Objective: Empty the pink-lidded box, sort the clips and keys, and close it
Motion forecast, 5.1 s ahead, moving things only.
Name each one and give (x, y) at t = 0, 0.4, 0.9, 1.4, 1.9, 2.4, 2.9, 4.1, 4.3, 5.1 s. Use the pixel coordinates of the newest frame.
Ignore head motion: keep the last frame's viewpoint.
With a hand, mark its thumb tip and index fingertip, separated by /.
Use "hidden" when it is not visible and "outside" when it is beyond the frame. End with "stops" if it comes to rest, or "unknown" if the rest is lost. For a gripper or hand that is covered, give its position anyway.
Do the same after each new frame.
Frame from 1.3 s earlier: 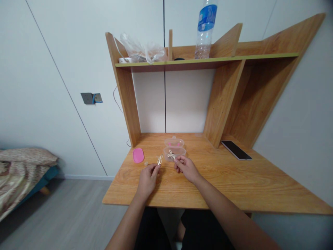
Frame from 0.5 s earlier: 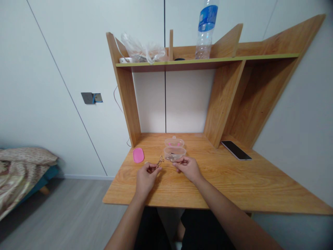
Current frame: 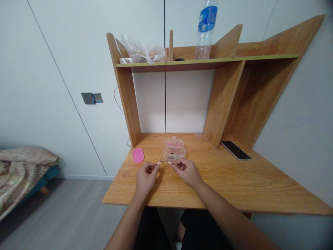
gold metal hair clip: (161, 162) (163, 170) (160, 165) (163, 169) (161, 167) (164, 169) (162, 166) (161, 163) (161, 164) (165, 167)
left hand: (159, 166)/(157, 168) (164, 171)/(163, 172) (158, 166)/(156, 162) (163, 172)/(164, 171) (162, 169)/(162, 168) (165, 171)/(164, 171) (165, 171)/(166, 173) (163, 169)/(162, 164) (164, 170)/(161, 162) (167, 174)/(166, 172)

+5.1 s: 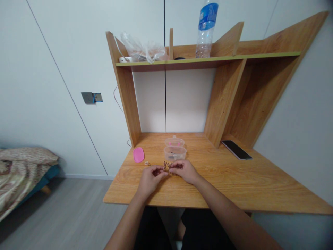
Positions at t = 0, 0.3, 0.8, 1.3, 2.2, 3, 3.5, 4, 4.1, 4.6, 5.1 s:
gold metal hair clip: (165, 167) (168, 171) (168, 170) (167, 170) (178, 149) hidden hidden hidden hidden hidden hidden
gold metal hair clip: (169, 166) (170, 167) (170, 167) (170, 168) (180, 149) hidden hidden hidden hidden hidden hidden
pink oval inner lid: (139, 154) (139, 154) (139, 154) (139, 154) (139, 154) (139, 154) (139, 154) (139, 154) (139, 155) (143, 158) (148, 159)
small metal rings: (148, 163) (148, 163) (148, 163) (148, 163) hidden (150, 164) (152, 165) (154, 169) stops
left hand: (167, 173)/(166, 171) (170, 177)/(170, 175) (171, 177)/(172, 176) (169, 175)/(171, 172) (156, 164)/(156, 161) (150, 169)/(149, 161) (154, 169)/(150, 160) (154, 168)/(148, 159) (156, 167)/(148, 159) (154, 167)/(149, 161) (147, 168)/(148, 161)
right hand: (169, 171)/(170, 169) (169, 172)/(167, 164) (169, 169)/(170, 168) (169, 168)/(172, 171) (184, 151)/(184, 151) (189, 151)/(183, 151) (188, 152)/(182, 153) stops

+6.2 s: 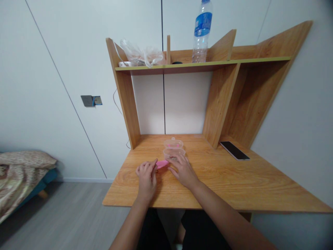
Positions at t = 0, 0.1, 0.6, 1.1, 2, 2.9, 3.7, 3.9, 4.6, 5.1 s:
pink oval inner lid: (162, 164) (164, 167) (165, 162) (175, 147) (172, 151) (167, 164) (169, 167) (169, 167) (171, 163) (172, 164)
clear plastic box with hinged lid: (174, 151) (174, 151) (174, 151) (174, 151) (174, 151) (166, 164) (167, 163) (168, 163) stops
left hand: (154, 168)/(158, 161) (156, 169)/(159, 161) (157, 168)/(158, 160) (153, 168)/(152, 161) (152, 168)/(150, 161) (162, 171)/(162, 162) (167, 174)/(161, 161) (167, 175)/(161, 161) (165, 173)/(162, 160) (164, 172)/(162, 160)
right hand: (171, 167)/(166, 160) (170, 168)/(165, 162) (175, 165)/(169, 159) (181, 154)/(178, 147) (174, 159)/(174, 158) (177, 161)/(173, 159) (174, 161)/(173, 159) (175, 159)/(173, 159) (180, 157)/(172, 156) (175, 158)/(169, 157)

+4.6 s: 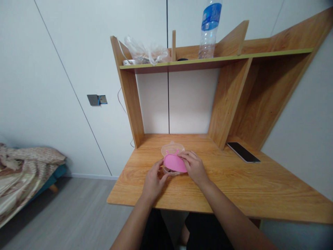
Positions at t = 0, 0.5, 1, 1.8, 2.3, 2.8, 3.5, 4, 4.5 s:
right hand: (184, 158)/(177, 157) (179, 159)/(173, 158) (173, 171)/(168, 159) (174, 168)/(170, 158) (188, 156)/(186, 152) stops

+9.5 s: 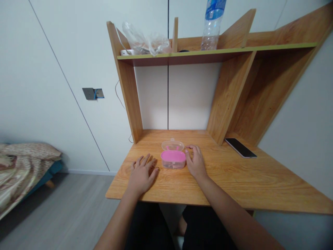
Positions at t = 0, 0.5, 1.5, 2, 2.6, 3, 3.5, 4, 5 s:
small metal rings: (157, 168) (157, 168) (156, 168) (156, 168) (168, 168) (168, 167) (169, 168) stops
left hand: (157, 169)/(156, 162) (155, 169)/(156, 164) (153, 170)/(153, 170) (153, 167)/(153, 167) (169, 168)/(167, 167) (169, 168)/(165, 167) (169, 169)/(167, 168) (169, 170)/(169, 168) (172, 172)/(175, 167)
right hand: (187, 151)/(186, 148) (187, 151)/(187, 148) (188, 151)/(187, 148) (183, 157)/(181, 153) (172, 170)/(167, 165) (172, 171)/(168, 168) stops

